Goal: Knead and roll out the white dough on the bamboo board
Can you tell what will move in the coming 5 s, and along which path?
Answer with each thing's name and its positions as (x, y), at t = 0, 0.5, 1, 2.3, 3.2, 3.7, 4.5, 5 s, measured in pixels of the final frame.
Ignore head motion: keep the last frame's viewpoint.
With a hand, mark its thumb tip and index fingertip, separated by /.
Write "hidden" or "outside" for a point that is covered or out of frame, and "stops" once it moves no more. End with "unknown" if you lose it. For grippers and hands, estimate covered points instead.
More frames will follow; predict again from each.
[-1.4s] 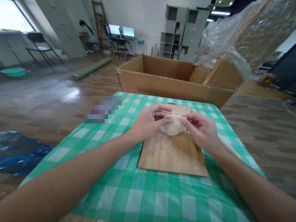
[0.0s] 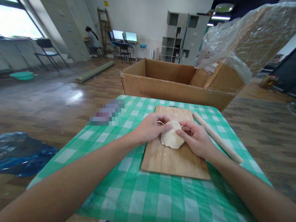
wooden rolling pin: (216, 136) (216, 136) (216, 136) (216, 136) (216, 136) (216, 136) (219, 126) (177, 135)
left hand: (174, 127)/(173, 127) (171, 130)/(174, 130) (165, 121)/(169, 115) (163, 115)/(164, 113) (176, 142)/(177, 127) (177, 142)/(179, 127) (160, 111)/(164, 111) (170, 128)/(166, 129)
right hand: (177, 131)/(174, 127) (172, 140)/(170, 124) (164, 140)/(157, 128) (183, 120)/(175, 115) (181, 131)/(173, 126) (177, 140)/(173, 131) (218, 131)/(223, 137) (185, 140)/(187, 137)

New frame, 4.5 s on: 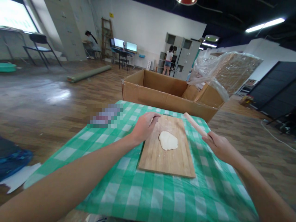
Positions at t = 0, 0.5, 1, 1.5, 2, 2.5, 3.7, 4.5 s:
wooden rolling pin: (203, 134) (170, 139) (170, 137) (168, 134) (169, 143) (168, 135) (170, 145) (168, 132)
left hand: (157, 118)/(160, 119) (165, 133)/(161, 134) (166, 132)/(162, 126) (163, 126)/(162, 122) (165, 141)/(162, 130) (162, 128)/(162, 124) (165, 145)/(163, 130) (165, 122)/(162, 117)
right hand: (203, 138)/(207, 143) (177, 144)/(178, 142) (174, 138)/(171, 132) (172, 132)/(170, 128) (171, 152)/(175, 134) (172, 133)/(170, 126) (171, 157)/(174, 137) (172, 123)/(169, 123)

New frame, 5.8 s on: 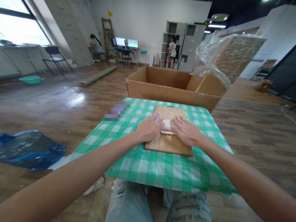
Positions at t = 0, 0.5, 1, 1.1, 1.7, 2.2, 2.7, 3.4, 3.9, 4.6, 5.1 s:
wooden rolling pin: (167, 128) (168, 122) (166, 128) (167, 130) (169, 125) (168, 121) (167, 129) (165, 122) (165, 119) (164, 125) (165, 122)
left hand: (162, 124)/(161, 118) (162, 115)/(163, 111) (161, 126)/(162, 120) (161, 130)/(162, 121) (164, 120)/(162, 114) (165, 112)/(162, 106) (163, 128)/(159, 119) (160, 116)/(157, 113) (160, 112)/(159, 109) (158, 122)/(155, 112) (161, 115)/(158, 110)
right hand: (172, 129)/(171, 121) (172, 117)/(169, 115) (168, 131)/(172, 119) (168, 137)/(171, 122) (174, 119)/(170, 115) (172, 114)/(170, 113) (169, 133)/(171, 121) (167, 118)/(164, 117) (166, 110)/(167, 108) (164, 123)/(168, 113) (167, 118)/(164, 117)

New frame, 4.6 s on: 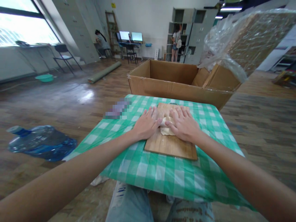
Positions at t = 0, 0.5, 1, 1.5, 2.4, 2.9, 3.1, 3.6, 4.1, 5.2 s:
wooden rolling pin: (166, 124) (167, 121) (167, 116) (167, 121) (169, 120) (169, 116) (169, 118) (166, 127) (168, 120) (167, 122)
left hand: (160, 121)/(157, 110) (163, 113)/(160, 107) (164, 106)/(159, 100) (163, 115)/(160, 105) (166, 112)/(164, 107) (166, 108)/(166, 103) (167, 111)/(163, 101) (162, 133)/(159, 118) (165, 114)/(164, 109) (164, 118)/(162, 109)
right hand: (166, 123)/(171, 111) (170, 116)/(166, 115) (171, 107)/(171, 103) (170, 116)/(174, 107) (174, 111)/(175, 106) (174, 105)/(175, 101) (173, 111)/(175, 104) (166, 137)/(174, 121) (171, 118)/(174, 112) (170, 119)/(175, 109)

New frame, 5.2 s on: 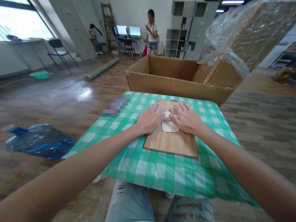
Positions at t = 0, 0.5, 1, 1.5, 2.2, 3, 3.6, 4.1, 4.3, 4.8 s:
wooden rolling pin: (167, 119) (167, 118) (166, 113) (167, 111) (166, 120) (168, 111) (167, 116) (168, 120) (169, 116) (172, 111)
left hand: (163, 115)/(161, 106) (163, 117)/(161, 109) (162, 105)/(159, 101) (163, 103)/(161, 97) (163, 124)/(160, 110) (166, 103)/(164, 98) (167, 114)/(163, 106) (163, 124)/(163, 112) (166, 113)/(165, 106) (170, 101)/(168, 97)

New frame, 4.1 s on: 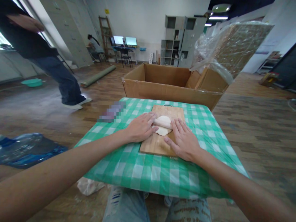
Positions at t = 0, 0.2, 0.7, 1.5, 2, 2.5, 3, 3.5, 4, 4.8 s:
wooden rolling pin: (163, 124) (164, 120) (167, 116) (163, 129) (162, 130) (162, 123) (162, 125) (164, 132) (164, 137) (165, 120)
left hand: (158, 128)/(159, 117) (161, 117)/(161, 111) (165, 106)/(163, 102) (156, 134)/(157, 123) (155, 122)/(153, 125) (154, 110)/(152, 115) (155, 115)/(154, 117) (156, 127)/(157, 120) (156, 137)/(156, 125) (161, 109)/(160, 109)
right hand: (165, 140)/(172, 121) (169, 123)/(173, 115) (171, 111)/(174, 105) (170, 141)/(173, 127) (167, 122)/(171, 122) (165, 112)/(167, 112) (162, 116)/(164, 113) (161, 130)/(166, 120) (159, 147)/(165, 129) (171, 113)/(168, 109)

